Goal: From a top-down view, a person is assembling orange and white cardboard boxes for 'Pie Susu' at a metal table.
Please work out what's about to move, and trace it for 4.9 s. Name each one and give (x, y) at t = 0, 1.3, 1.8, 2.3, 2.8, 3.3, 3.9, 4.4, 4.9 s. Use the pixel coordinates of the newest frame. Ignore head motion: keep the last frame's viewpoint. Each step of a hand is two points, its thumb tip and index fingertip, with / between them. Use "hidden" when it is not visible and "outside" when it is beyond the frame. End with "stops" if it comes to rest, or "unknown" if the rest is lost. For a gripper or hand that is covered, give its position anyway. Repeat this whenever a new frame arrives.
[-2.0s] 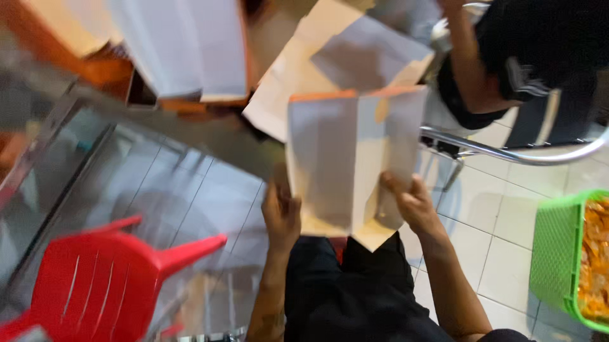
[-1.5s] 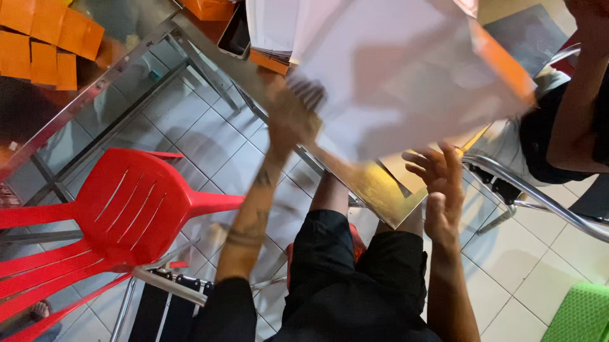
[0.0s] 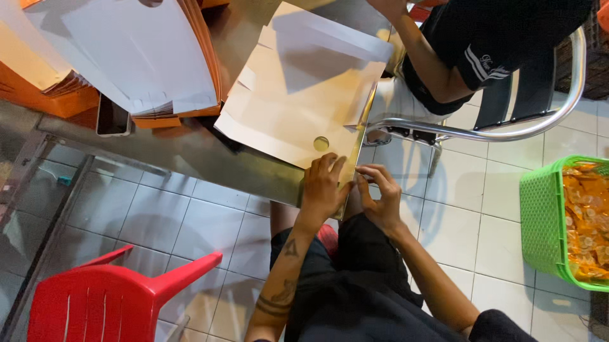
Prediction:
orange and white cardboard box: (300, 100) (282, 70) (210, 54) (291, 107) (339, 138) (269, 133) (291, 129) (341, 97) (283, 113)
left hand: (352, 187)/(346, 164) (269, 163)/(270, 158) (143, 130)/(141, 123) unknown
right hand: (359, 180)/(357, 173) (330, 203)/(325, 188) (322, 200)/(323, 183) (323, 205)/(329, 178) (370, 186)/(366, 181) (349, 193)/(345, 178) (356, 197)/(358, 190) (357, 187)/(361, 191) (347, 200)/(349, 201)

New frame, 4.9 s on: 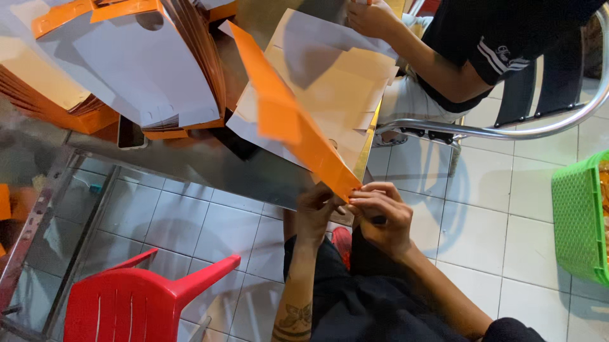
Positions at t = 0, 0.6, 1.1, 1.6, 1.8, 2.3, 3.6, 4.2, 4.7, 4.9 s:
orange and white cardboard box: (285, 119) (274, 153) (294, 170) (290, 151) (314, 137) (315, 152) (312, 147) (323, 145) (313, 149) (313, 155)
left hand: (348, 201)/(343, 198) (343, 210)/(332, 204) (330, 205)/(313, 199) (337, 215)/(336, 203) (355, 208)/(360, 204) (349, 210)/(348, 200) (337, 207)/(328, 197) (344, 197)/(345, 195) (354, 207)/(357, 196) (357, 212)/(354, 199)
right hand: (351, 206)/(352, 207) (340, 208)/(351, 193) (355, 210)/(352, 211) (341, 230)/(366, 203) (365, 216)/(369, 221) (369, 211)/(370, 203) (340, 212)/(349, 201) (357, 208)/(357, 205) (356, 197)/(362, 199) (349, 204)/(374, 177)

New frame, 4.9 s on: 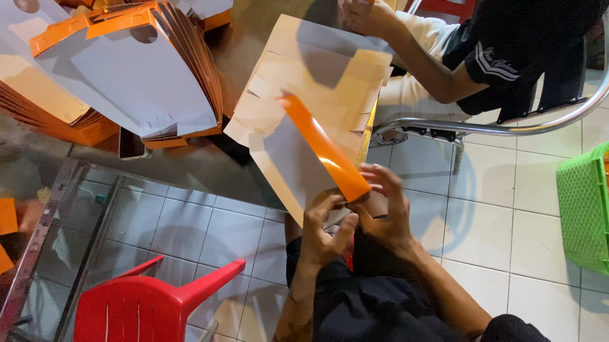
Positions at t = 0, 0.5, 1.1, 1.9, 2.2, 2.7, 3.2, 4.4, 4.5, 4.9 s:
orange and white cardboard box: (309, 160) (280, 162) (299, 164) (291, 170) (284, 173) (288, 169) (286, 168) (289, 163) (292, 163) (301, 160)
left hand: (354, 214)/(351, 201) (278, 207)/(258, 186) (278, 211)/(280, 202) (323, 211)/(315, 204) (327, 216)/(320, 211) (327, 221)/(332, 204) (333, 199)/(314, 188) (347, 201)/(349, 198) (347, 201)/(348, 199) (355, 207)/(332, 195)
right hand: (346, 206)/(370, 180) (388, 249)/(378, 182) (356, 194)/(361, 179) (360, 196)/(362, 196) (349, 205)/(353, 202) (344, 203)/(356, 191) (347, 203)/(347, 200) (345, 198)/(350, 196) (345, 197)/(351, 196) (348, 199)/(367, 185)

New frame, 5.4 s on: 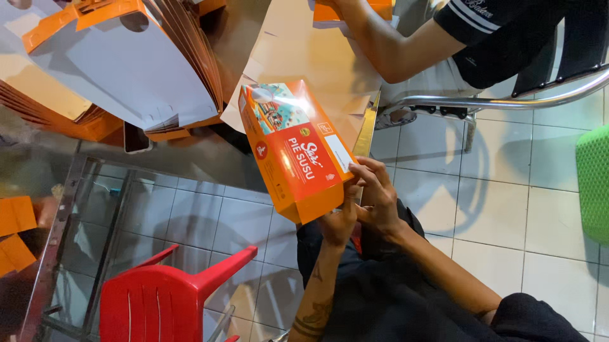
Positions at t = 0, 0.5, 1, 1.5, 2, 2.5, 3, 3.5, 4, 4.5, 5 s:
orange and white cardboard box: (299, 147) (303, 145) (319, 127) (312, 129) (315, 132) (319, 135) (292, 145) (366, 149) (373, 158) (329, 154) (145, 159)
left hand: (354, 188)/(328, 177) (340, 186)/(319, 180) (330, 190)/(320, 188) (355, 184)/(351, 187) (363, 184)/(362, 180) (359, 200)/(355, 179) (331, 197)/(307, 185) (355, 242)/(345, 185) (360, 227)/(346, 207) (299, 235)/(263, 210) (206, 184)/(198, 167)
right hand: (346, 192)/(350, 170) (356, 207)/(358, 166) (350, 201)/(350, 196) (371, 190)/(375, 185) (366, 184)/(373, 182) (366, 177)/(385, 156) (366, 179)/(380, 161) (374, 178)/(375, 181) (406, 160)/(397, 169) (375, 170)/(369, 176) (330, 218)/(317, 165)

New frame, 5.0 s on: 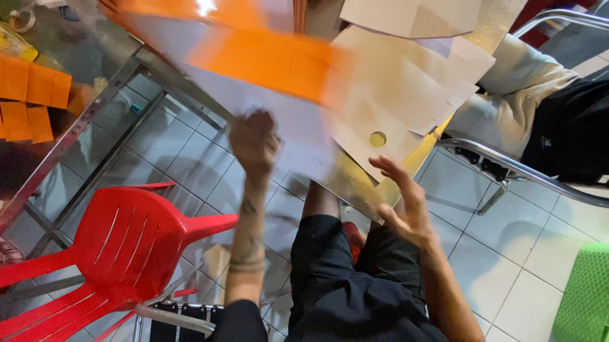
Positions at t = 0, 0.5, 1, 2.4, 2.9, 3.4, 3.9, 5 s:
orange and white cardboard box: (252, 81) (179, 21) (202, 6) outside (254, 16) stops
orange and white cardboard box blank: (390, 90) (390, 90) (390, 90) (390, 90) (390, 90) (391, 90) (380, 88) (428, 118)
left hand: (266, 132)/(266, 113) (206, 34)/(211, 20) (235, 71)/(237, 42) (259, 72)/(241, 31) (377, 165)/(377, 145) (388, 167)/(381, 164) (378, 161)/(378, 158) (398, 226)/(400, 215)
right hand: (377, 214)/(380, 159) (337, 194)/(345, 166) (338, 192)/(344, 166) (346, 195)/(350, 172) (395, 184)/(397, 172) (401, 192)/(408, 183) (367, 193)/(379, 167) (428, 205)/(435, 181)

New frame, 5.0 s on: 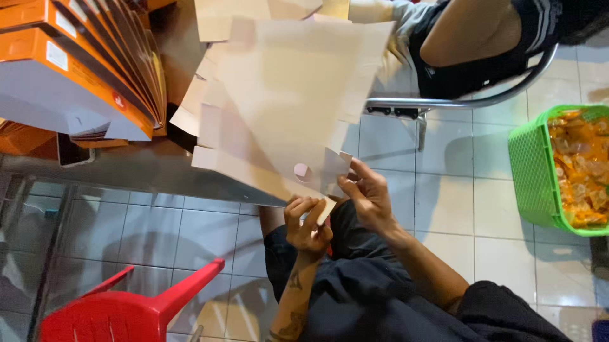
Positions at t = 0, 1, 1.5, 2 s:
orange and white cardboard box blank: (290, 112) (224, 138) (213, 164) (233, 154)
left hand: (324, 216)/(322, 204) (317, 187)/(315, 198) (308, 196)/(309, 187) (293, 185)/(270, 179)
right hand: (341, 183)/(336, 159) (335, 184)/(338, 182) (327, 186)/(334, 188) (318, 191)/(323, 173)

